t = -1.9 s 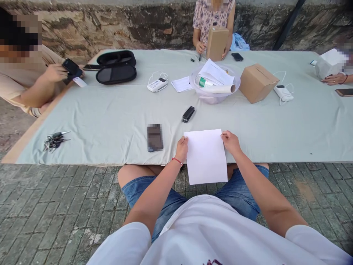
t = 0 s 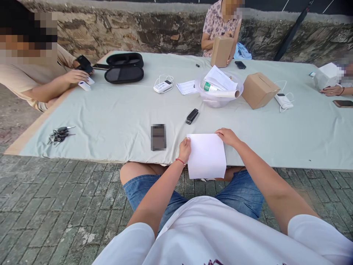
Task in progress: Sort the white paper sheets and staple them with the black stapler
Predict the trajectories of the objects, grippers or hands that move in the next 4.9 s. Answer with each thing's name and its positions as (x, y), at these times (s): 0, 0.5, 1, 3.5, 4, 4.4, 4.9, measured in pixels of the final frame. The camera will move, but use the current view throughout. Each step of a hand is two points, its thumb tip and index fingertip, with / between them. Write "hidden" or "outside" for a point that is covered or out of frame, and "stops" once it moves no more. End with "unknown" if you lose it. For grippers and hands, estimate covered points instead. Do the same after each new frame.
stack of white paper sheets: (206, 155) (205, 155) (205, 155) (198, 145) (196, 145) stops
left hand: (190, 137)/(192, 141) (190, 137)/(192, 141) (191, 137)/(191, 142) (185, 136)/(182, 137) (184, 137)/(183, 138) (185, 137)/(182, 138) (184, 138)/(179, 137)
right hand: (218, 134)/(214, 134) (218, 135)/(217, 138) (219, 137)/(217, 137) (213, 126)/(215, 125) (196, 108)/(198, 104) (179, 108)/(181, 108) (178, 112)/(179, 110)

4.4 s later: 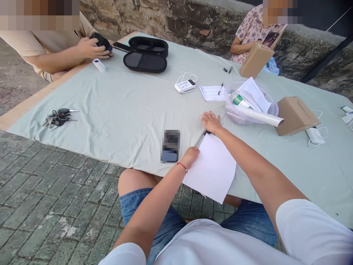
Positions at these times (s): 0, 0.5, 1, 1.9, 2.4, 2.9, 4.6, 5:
stack of white paper sheets: (212, 166) (212, 166) (211, 169) (210, 171) (216, 188) (225, 184) (221, 187) (228, 185)
single white paper sheet: hidden hidden hidden hidden hidden hidden (272, 187) (240, 180)
left hand: (201, 153)/(198, 154) (199, 153)/(195, 152) (200, 154)/(196, 153) (199, 159)/(196, 161) (202, 180)/(200, 181) (209, 194)/(206, 193) (206, 193)/(205, 188) (204, 191)/(205, 185)
right hand: (201, 117)/(201, 116) (199, 121)/(198, 118) (198, 124)/(197, 121) (230, 125)/(223, 126) (243, 210)/(236, 199) (243, 201)/(238, 198) (266, 209)/(267, 202) (245, 206)/(243, 199)

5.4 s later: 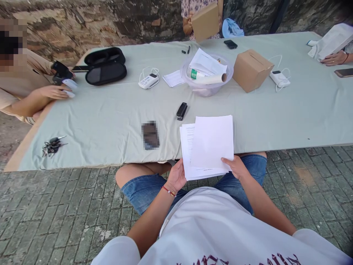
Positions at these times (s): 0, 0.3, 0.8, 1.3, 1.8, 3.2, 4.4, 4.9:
stack of white paper sheets: (206, 149) (204, 148) (205, 149) (206, 149) (203, 149) (204, 148) (198, 151) (201, 149)
left hand: (185, 159)/(193, 157) (192, 169)/(193, 162) (191, 174)/(192, 169) (189, 171)/(189, 166) (187, 168)/(189, 168) (186, 167)/(188, 168) (187, 168)/(189, 167) (182, 165)/(189, 167)

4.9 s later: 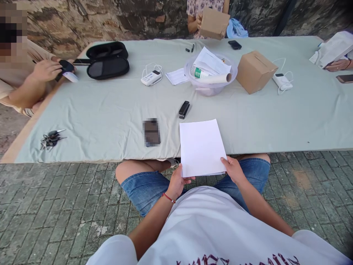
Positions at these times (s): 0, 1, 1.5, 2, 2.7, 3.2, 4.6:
stack of white paper sheets: (202, 148) (204, 149) (198, 147) (198, 147) (200, 141) (198, 142) (216, 140)
single white paper sheet: hidden hidden (230, 144) (237, 141) (249, 137) (245, 135) hidden
left hand: (183, 164)/(189, 166) (185, 164)/(188, 166) (184, 160)/(187, 162) (183, 164)/(183, 163) (186, 157)/(183, 155) (187, 157)/(182, 153) (204, 153)/(202, 149)
right hand: (221, 158)/(218, 162) (229, 155)/(226, 158) (249, 154)/(248, 153) unknown

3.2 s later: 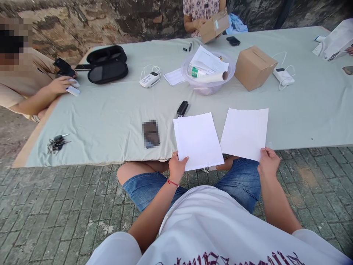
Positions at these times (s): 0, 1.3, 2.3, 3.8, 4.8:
stack of white paper sheets: (197, 141) (214, 139) (212, 151) (207, 103) (204, 120)
left hand: (187, 157)/(181, 153) (202, 153)/(201, 149) (189, 156)/(193, 160) (186, 128)/(184, 114) (192, 121)/(193, 115)

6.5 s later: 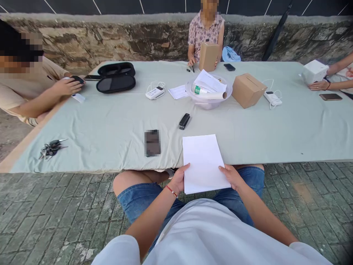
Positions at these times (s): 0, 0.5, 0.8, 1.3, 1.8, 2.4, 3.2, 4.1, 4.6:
stack of white paper sheets: (205, 163) (205, 168) (204, 168) (204, 169) (203, 169) (203, 171) stops
left hand: (192, 164)/(196, 165) (192, 174)/(193, 173) (190, 174)/(191, 174) (190, 173)/(192, 173) (188, 174)/(190, 174) (187, 176)/(190, 176) stops
right hand: (218, 166)/(214, 167) (220, 172)/(215, 171) (221, 170)/(216, 173) (226, 161)/(225, 166) (203, 140)/(202, 140) (202, 143)/(199, 142) (187, 148)/(180, 144) (189, 146)/(184, 151) (191, 136)/(188, 133)

